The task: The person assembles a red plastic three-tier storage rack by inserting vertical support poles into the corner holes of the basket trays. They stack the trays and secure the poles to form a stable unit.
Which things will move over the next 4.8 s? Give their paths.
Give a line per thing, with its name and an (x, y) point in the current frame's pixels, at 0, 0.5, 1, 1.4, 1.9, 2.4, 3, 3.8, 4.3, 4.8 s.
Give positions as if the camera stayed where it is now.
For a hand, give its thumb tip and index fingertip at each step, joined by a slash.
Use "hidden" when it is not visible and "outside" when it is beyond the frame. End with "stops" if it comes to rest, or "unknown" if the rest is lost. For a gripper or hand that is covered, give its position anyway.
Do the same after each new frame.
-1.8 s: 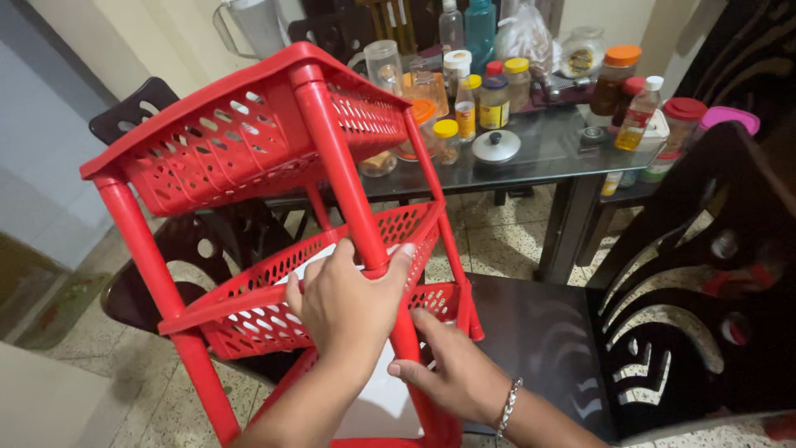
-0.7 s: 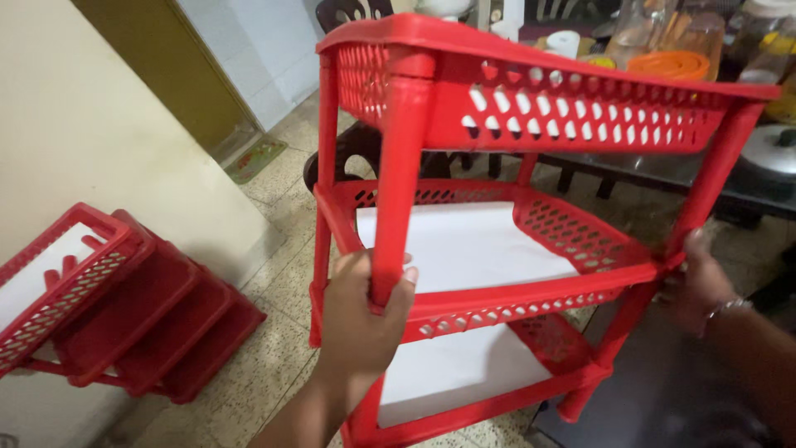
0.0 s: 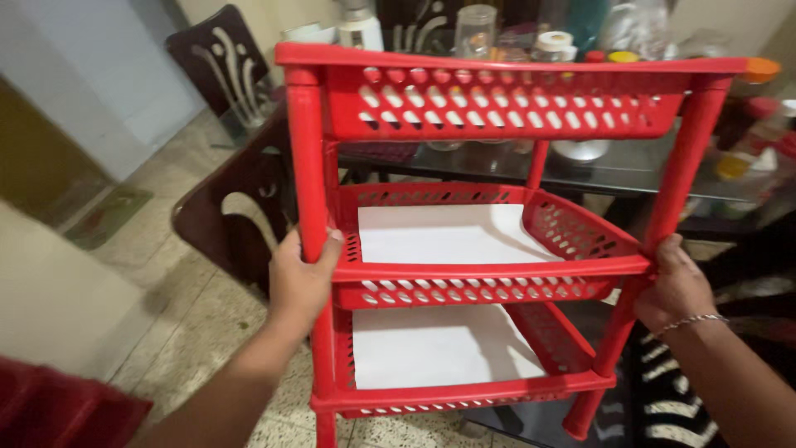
red three-tier plastic rack: (479, 243) (484, 243) (492, 243) (493, 242) (489, 238) (504, 236) (508, 225) (512, 219) (505, 226) (499, 237)
left hand: (336, 233)/(329, 232) (356, 226)/(346, 220) (355, 218)/(334, 212) (356, 224)/(342, 222) (378, 205)/(335, 178) (696, 83)/(653, 22) (660, 92)/(671, 53) (644, 121)/(667, 55) (656, 115)/(672, 45) (665, 155)/(652, 103)
right hand: (674, 236)/(647, 235) (701, 227)/(661, 237) (676, 233)/(648, 234) (676, 210)/(646, 219) (660, 232)/(641, 233) (622, 240)/(638, 240) (614, 241)/(628, 243) (612, 236)/(624, 242) (630, 232)/(654, 236) (633, 257)/(645, 278)

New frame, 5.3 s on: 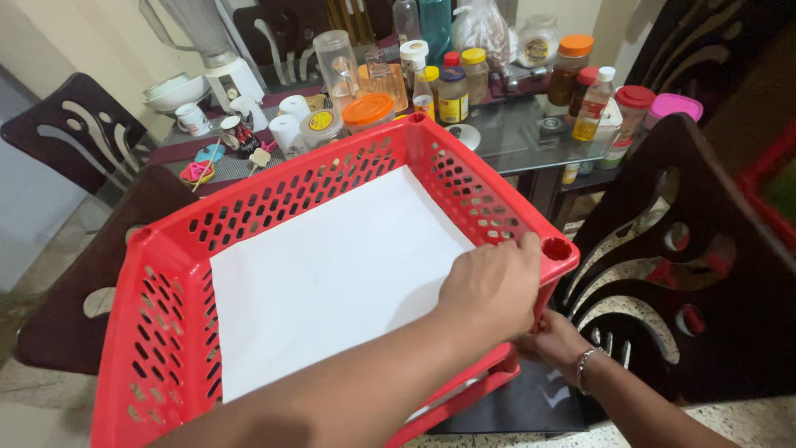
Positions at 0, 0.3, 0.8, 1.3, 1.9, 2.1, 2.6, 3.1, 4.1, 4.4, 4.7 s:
red three-tier plastic rack: (342, 305) (342, 295) (352, 283) (352, 284) (364, 288) (359, 322) (408, 348) (370, 373) (303, 354) (317, 328) (305, 340)
left hand: (525, 305)/(517, 257) (537, 290)/(510, 254) (528, 282)/(516, 247) (534, 288)/(514, 249) (398, 360)/(332, 289) outside outside outside/(234, 444) outside/(263, 437) (283, 414)/(292, 410) (273, 435)/(277, 421)
right hand: (510, 334)/(510, 321) (512, 321)/(516, 301) (508, 292)/(516, 264) (510, 289)/(513, 263) (520, 281)/(519, 285) (524, 305)/(519, 305) (567, 341)/(589, 348) outside outside outside outside

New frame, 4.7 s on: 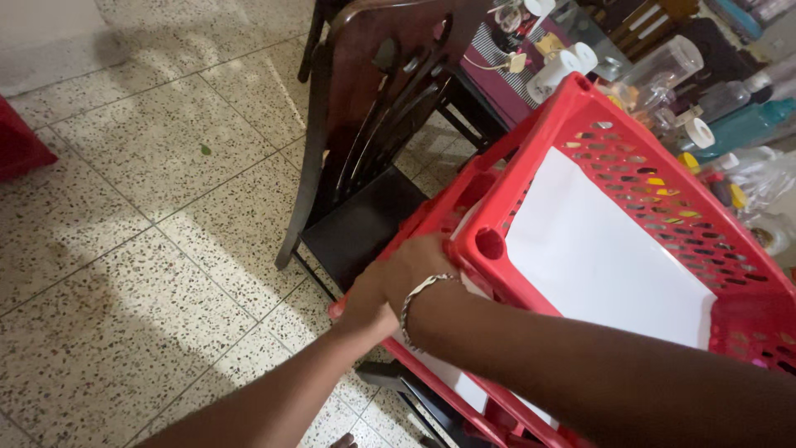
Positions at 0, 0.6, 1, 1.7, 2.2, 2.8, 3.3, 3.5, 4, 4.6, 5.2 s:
red three-tier plastic rack: (585, 274) (593, 320) (592, 295) (570, 276) (578, 269) (597, 283) (625, 297) (622, 323) (618, 342) (676, 383) (629, 318)
left hand: (421, 289)/(417, 278) (431, 252)/(432, 245) (442, 230)/(445, 225) (441, 230)/(437, 221) (440, 237)/(433, 224) (429, 241)/(425, 238) (439, 244)/(426, 233) (435, 244)/(424, 232) (477, 258)/(447, 237) (709, 367)/(581, 288) (620, 231)/(598, 229)
right hand: (416, 302)/(413, 284) (447, 249)/(450, 235) (456, 218)/(461, 213) (452, 224)/(458, 217) (449, 220)/(456, 217) (449, 236)/(455, 232) (432, 233)/(434, 235) (453, 267)/(441, 242) outside outside (687, 430)/(680, 415)

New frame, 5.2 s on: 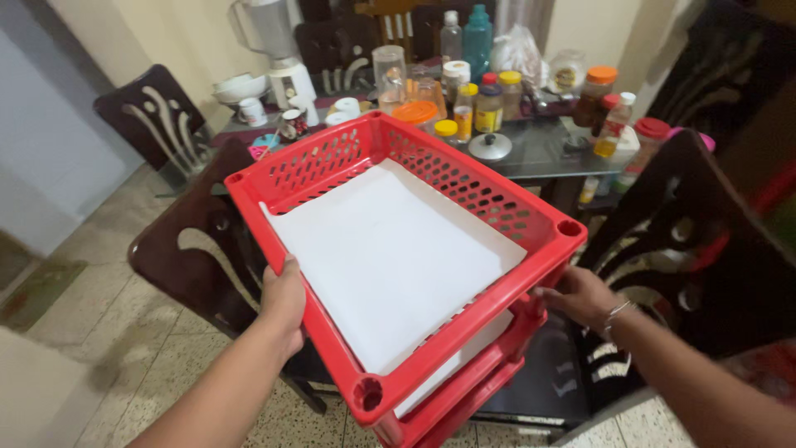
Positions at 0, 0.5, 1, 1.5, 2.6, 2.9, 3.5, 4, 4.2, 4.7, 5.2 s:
red three-tier plastic rack: (398, 274) (411, 275) (409, 278) (404, 281) (393, 286) (402, 278) (414, 288) (429, 289) (435, 286) (429, 268) (399, 270)
left hand: (291, 256)/(303, 257) (296, 244)/(304, 247) (295, 247)/(301, 254) (330, 327)/(300, 303) (272, 273)/(288, 237) (300, 232)/(312, 218) (316, 288)/(301, 297) (368, 237)/(346, 225) (366, 207)/(349, 198) (293, 194)/(299, 192) (284, 200)/(294, 196)
right hand: (537, 296)/(534, 288) (530, 306)/(536, 302) (527, 305)/(534, 303) (549, 232)/(525, 238) (493, 346)/(498, 355) (480, 328)/(482, 351) (446, 295)/(448, 313) (522, 269)/(509, 279) (497, 258)/(484, 267) (390, 338)/(388, 320) (594, 242)/(586, 251)

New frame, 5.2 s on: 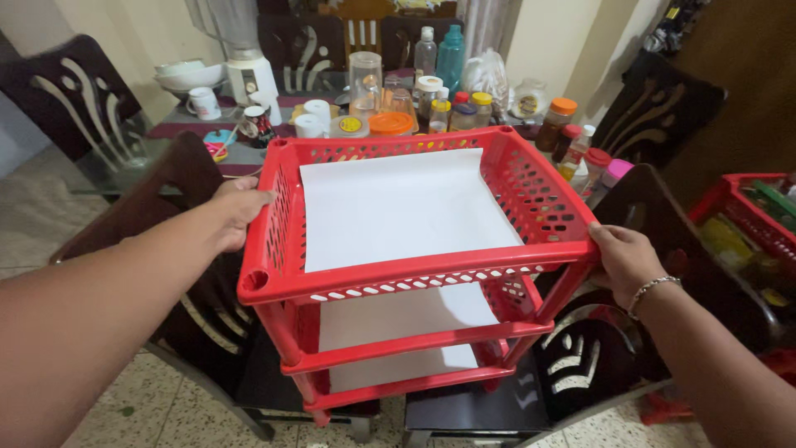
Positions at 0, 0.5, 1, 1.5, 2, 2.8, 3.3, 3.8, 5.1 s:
red three-tier plastic rack: (410, 261) (423, 262) (430, 269) (435, 277) (318, 314) stops
left hand: (276, 191)/(286, 187) (273, 223)/(286, 221) (265, 219)/(281, 223) (270, 222)/(284, 223) (255, 281)/(249, 259) unknown
right hand: (596, 223)/(584, 231) (626, 233)/(611, 245) (621, 252)/(607, 262) (631, 241)/(605, 249) (648, 288)/(664, 278) (25, 433)/(50, 394) outside outside outside

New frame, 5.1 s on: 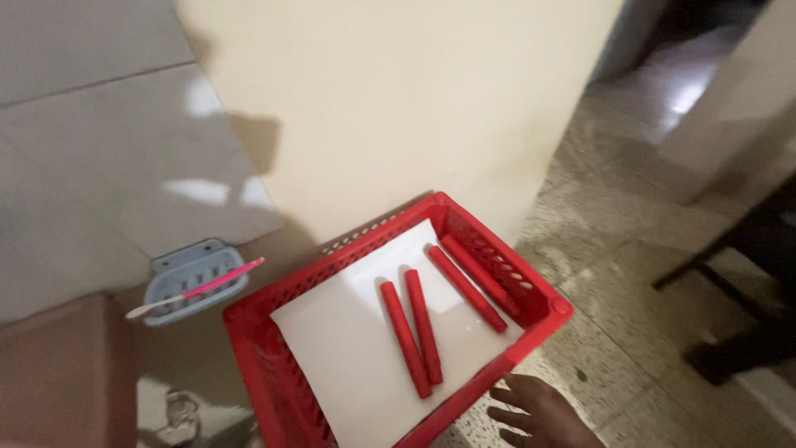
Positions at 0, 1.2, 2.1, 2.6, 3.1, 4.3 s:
red basket tray with white liner: (392, 330) outside hidden hidden hidden hidden
red plastic support pole: (481, 276) outside outside outside outside hidden
left hand: (314, 386)/(308, 384) outside unknown

